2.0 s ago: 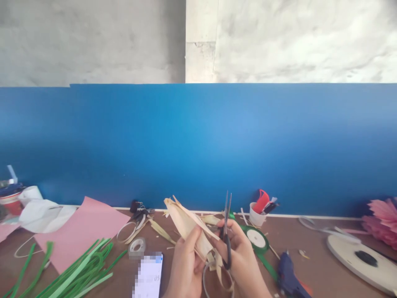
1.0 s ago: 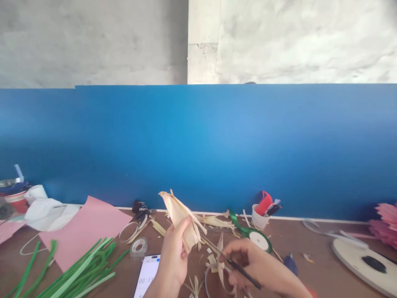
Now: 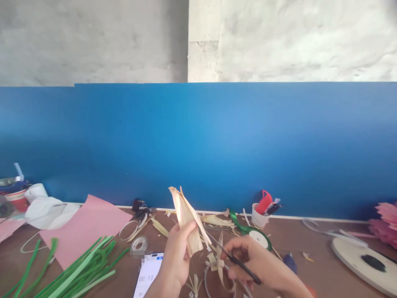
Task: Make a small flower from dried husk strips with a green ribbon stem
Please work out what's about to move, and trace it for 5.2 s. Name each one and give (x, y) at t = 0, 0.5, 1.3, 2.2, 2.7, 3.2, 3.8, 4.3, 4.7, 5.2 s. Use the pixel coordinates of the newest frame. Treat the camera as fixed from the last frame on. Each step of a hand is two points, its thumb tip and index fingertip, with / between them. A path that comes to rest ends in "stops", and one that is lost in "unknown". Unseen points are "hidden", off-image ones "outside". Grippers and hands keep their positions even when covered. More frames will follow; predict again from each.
dried corn husk: (187, 217) (173, 214) (173, 217) (173, 215) (175, 215) (180, 215) (183, 214) (176, 214) stops
black-handled scissors: (230, 257) (227, 266) (216, 258) (218, 257) (218, 258) (222, 259) (226, 260) (223, 267) stops
left hand: (198, 221)/(196, 224) (186, 212)/(183, 212) (186, 213)/(186, 214) (184, 211)/(187, 214) (186, 212)/(188, 216) (191, 212)/(193, 218) (195, 213)/(195, 220) (186, 210)/(188, 212) stops
right hand: (230, 276)/(222, 262) outside/(226, 277) (208, 271)/(210, 263) (207, 274)/(213, 262) (210, 274)/(214, 262) (219, 279)/(217, 270) (227, 283)/(222, 272) (221, 297)/(217, 275) (220, 292)/(218, 273) (218, 291)/(218, 272)

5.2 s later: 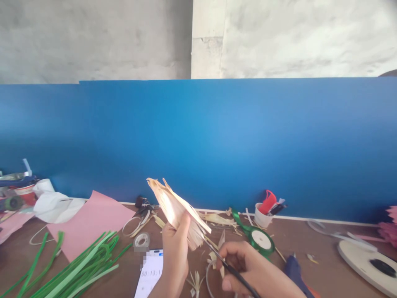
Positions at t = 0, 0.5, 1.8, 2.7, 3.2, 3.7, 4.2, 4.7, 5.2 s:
dried corn husk: (178, 211) (175, 212) (172, 215) (175, 218) (185, 219) (193, 222) (193, 221) (195, 222) (195, 223)
black-handled scissors: (226, 265) (225, 263) (220, 259) (223, 262) (227, 255) stops
left hand: (188, 210)/(190, 211) (188, 209)/(190, 209) (187, 210)/(188, 210) (191, 212)/(190, 211) (194, 213)/(187, 226) (201, 215)/(198, 213) (200, 215)/(198, 214) (201, 216)/(198, 214) (201, 218)/(200, 217)
right hand: (219, 289)/(220, 270) (219, 282)/(219, 269) (208, 279)/(214, 269) (214, 276)/(213, 266) (220, 268)/(223, 263) (214, 265)/(221, 258) stops

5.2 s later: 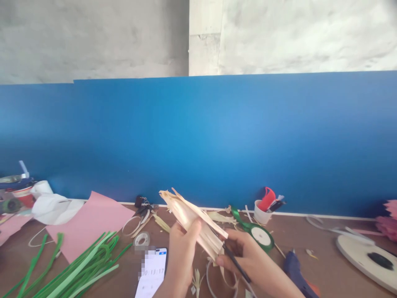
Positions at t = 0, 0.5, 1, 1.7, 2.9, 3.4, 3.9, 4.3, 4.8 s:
dried corn husk: (194, 222) (180, 212) (181, 212) (185, 216) (187, 215) (190, 217) (193, 219) (194, 220) (186, 213)
black-handled scissors: (228, 252) (238, 259) (229, 255) (224, 249) (228, 253) (228, 254) (234, 261) (234, 263) (229, 264)
left hand: (200, 217)/(199, 216) (191, 210)/(187, 215) (188, 208)/(186, 212) (189, 210)/(189, 214) (191, 210)/(191, 212) (195, 211)/(196, 211) (199, 216)/(200, 218) (198, 216)/(199, 220) (193, 210)/(190, 216)
right hand: (212, 262)/(218, 257) (233, 277)/(234, 267) (230, 278)/(226, 266) (221, 264)/(222, 257) (225, 269)/(224, 261) (223, 271)/(224, 262) (233, 283)/(229, 272) (230, 286)/(230, 273) (232, 293)/(225, 275)

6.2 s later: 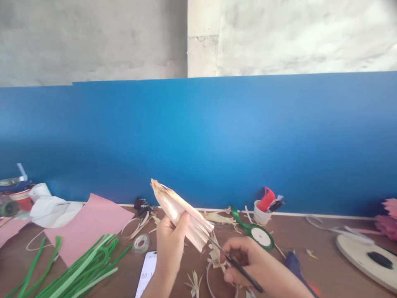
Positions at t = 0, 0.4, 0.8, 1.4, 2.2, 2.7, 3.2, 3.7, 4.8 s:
left hand: (187, 210)/(188, 219) (186, 212)/(186, 221) (188, 215)/(188, 221) (190, 215)/(192, 220) (182, 211)/(178, 230) (185, 212)/(183, 228) (187, 213)/(184, 229) (186, 212)/(187, 223) (192, 213)/(192, 222)
right hand: (226, 280)/(224, 269) (223, 277)/(222, 264) (217, 277)/(221, 263) (219, 272)/(220, 259) (226, 272)/(227, 263) (224, 276)/(222, 267) (219, 268)/(220, 263) (218, 268)/(222, 263) (222, 276)/(220, 265)

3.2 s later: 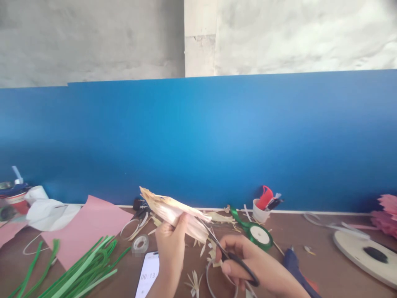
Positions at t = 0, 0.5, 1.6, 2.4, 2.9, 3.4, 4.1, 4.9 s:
dried corn husk: (177, 214) (178, 215) (185, 216) (190, 219) (189, 219) (190, 219) (191, 220) (180, 214)
black-handled scissors: (225, 252) (225, 252) (225, 257) (228, 261) (228, 261) (229, 261) (230, 262) (226, 262)
left hand: (186, 213)/(184, 230) (185, 212)/(186, 223) (191, 213)/(191, 222) (197, 216)/(196, 224) (196, 214)/(195, 223) (196, 215)/(196, 224) (198, 216)/(197, 225) (187, 210)/(187, 217)
right hand: (218, 267)/(220, 263) (218, 267)/(221, 263) (221, 275)/(219, 264) (230, 286)/(224, 273) (229, 284)/(225, 273) (231, 285)/(225, 274) (230, 283)/(225, 275) (226, 291)/(221, 273)

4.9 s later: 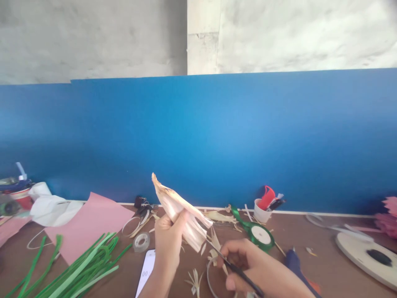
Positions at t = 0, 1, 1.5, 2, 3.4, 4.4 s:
right hand: (226, 290)/(221, 272) (225, 280)/(223, 272) (220, 277)/(218, 266) (210, 276)/(217, 264) (214, 278)/(217, 265) (219, 276)/(217, 265)

